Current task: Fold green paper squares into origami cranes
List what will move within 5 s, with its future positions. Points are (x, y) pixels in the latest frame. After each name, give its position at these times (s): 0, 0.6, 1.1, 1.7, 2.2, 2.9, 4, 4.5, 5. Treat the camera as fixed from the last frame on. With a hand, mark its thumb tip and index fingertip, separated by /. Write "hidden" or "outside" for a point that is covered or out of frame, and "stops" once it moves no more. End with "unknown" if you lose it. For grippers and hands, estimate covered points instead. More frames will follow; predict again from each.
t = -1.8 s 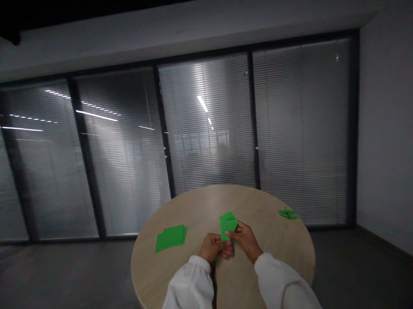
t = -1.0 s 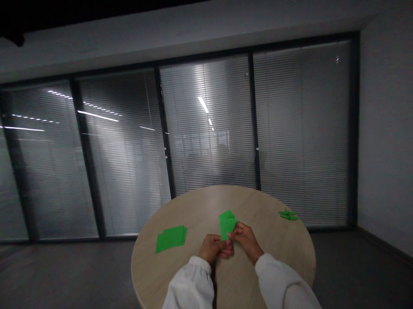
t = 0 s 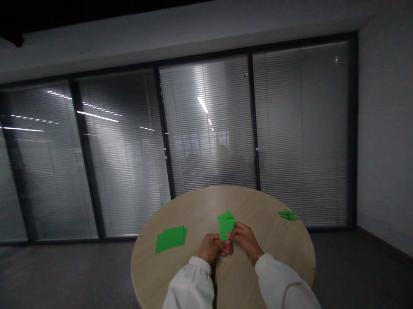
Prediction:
right hand: (227, 235)/(231, 232) (228, 233)/(229, 231) (229, 231)/(229, 229) (229, 231)/(229, 229) (227, 233)/(228, 231) (228, 234)/(229, 231) (233, 227)/(233, 225) (229, 231)/(230, 226) (228, 232)/(230, 224)

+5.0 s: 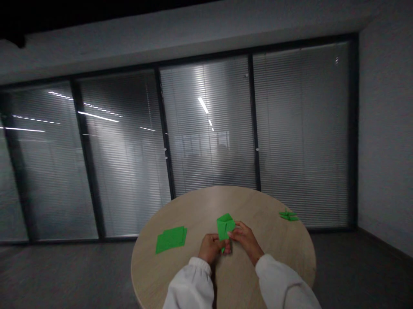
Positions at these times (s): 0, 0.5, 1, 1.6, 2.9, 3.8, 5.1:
partly folded green origami paper: (225, 228) (228, 225) (228, 223) (223, 229) (220, 231) (224, 227) (226, 238)
left hand: (231, 240)/(229, 248) (231, 240)/(226, 247) (231, 240)/(228, 243) (223, 232)/(219, 235) (222, 239)/(213, 217) (221, 231)/(214, 216) (219, 231)/(218, 229)
right hand: (229, 233)/(230, 225) (231, 228)/(234, 223) (229, 233)/(232, 227) (224, 241)/(227, 231) (226, 238)/(228, 219) (229, 232)/(230, 233) (231, 230)/(231, 232)

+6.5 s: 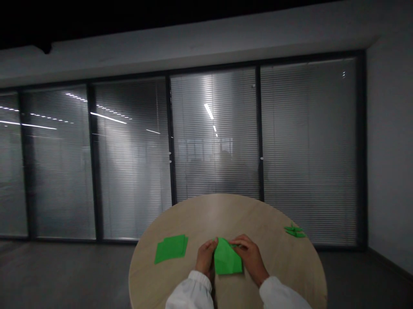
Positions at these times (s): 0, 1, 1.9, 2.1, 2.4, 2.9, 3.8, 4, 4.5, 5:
partly folded green origami paper: (227, 258) (226, 257) (227, 264) (228, 264) (228, 265) stops
left hand: (219, 239)/(221, 244) (227, 241)/(222, 236) (228, 243)/(225, 245) (228, 244)/(225, 246) (230, 245)/(226, 246) (229, 244)/(226, 247) (216, 231)/(223, 247) (227, 240)/(224, 249) (230, 247)/(224, 250) (230, 251)/(223, 251)
right hand: (232, 245)/(230, 243) (230, 246)/(229, 244) (229, 254)/(231, 260) (229, 254)/(231, 259) (229, 255)/(231, 259) (228, 256)/(231, 261) (227, 259)/(229, 264) (227, 259)/(230, 264) (227, 259)/(230, 265) (228, 251)/(231, 262)

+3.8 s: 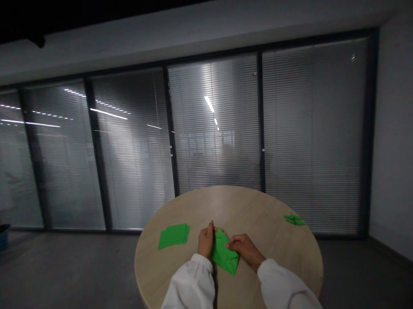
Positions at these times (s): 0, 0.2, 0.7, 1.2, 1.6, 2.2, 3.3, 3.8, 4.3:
partly folded green origami paper: (225, 253) (226, 254) (226, 255) (225, 253) (226, 253) (224, 249) (232, 246) (231, 252) (220, 232)
left hand: (215, 220)/(222, 234) (226, 228)/(224, 237) (229, 234)/(224, 237) (229, 238)/(222, 238) (230, 238)/(223, 239) (225, 231)/(222, 233) (225, 233)/(225, 236) (232, 243)/(230, 251) (219, 227)/(222, 233)

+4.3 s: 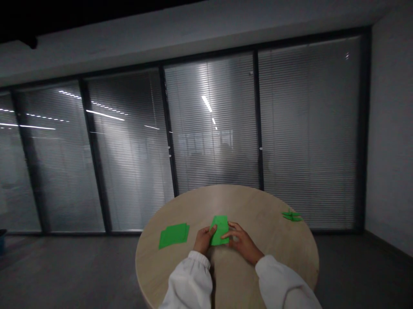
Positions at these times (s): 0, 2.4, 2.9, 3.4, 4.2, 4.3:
partly folded green origami paper: (219, 230) (228, 235) (232, 230) (236, 225) (228, 231) (226, 234)
left hand: (217, 226)/(221, 231) (231, 240)/(231, 244) (229, 238)/(225, 224) (226, 232)/(225, 232) (217, 224)/(214, 220) (216, 224)/(212, 219)

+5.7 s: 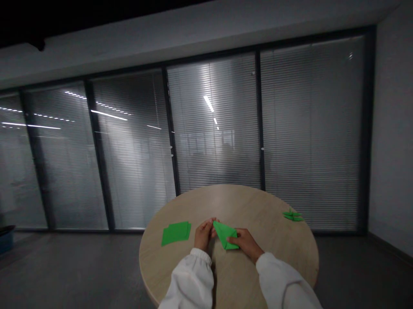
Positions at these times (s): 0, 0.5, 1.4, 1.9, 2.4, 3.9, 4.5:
partly folded green origami paper: (226, 236) (228, 237) (229, 240) (228, 241) (229, 240) (230, 231) (231, 229)
left hand: (214, 219)/(216, 220) (216, 220)/(217, 219) (217, 222)/(220, 223) (217, 221)/(219, 223) (222, 225)/(221, 232) (228, 230)/(225, 240) (228, 231)/(225, 238)
right hand: (227, 239)/(226, 239) (227, 240)/(227, 241) (227, 244)/(229, 240) (227, 244)/(228, 243) (227, 242)/(228, 241) (228, 232)/(229, 234) (229, 231)/(229, 230)

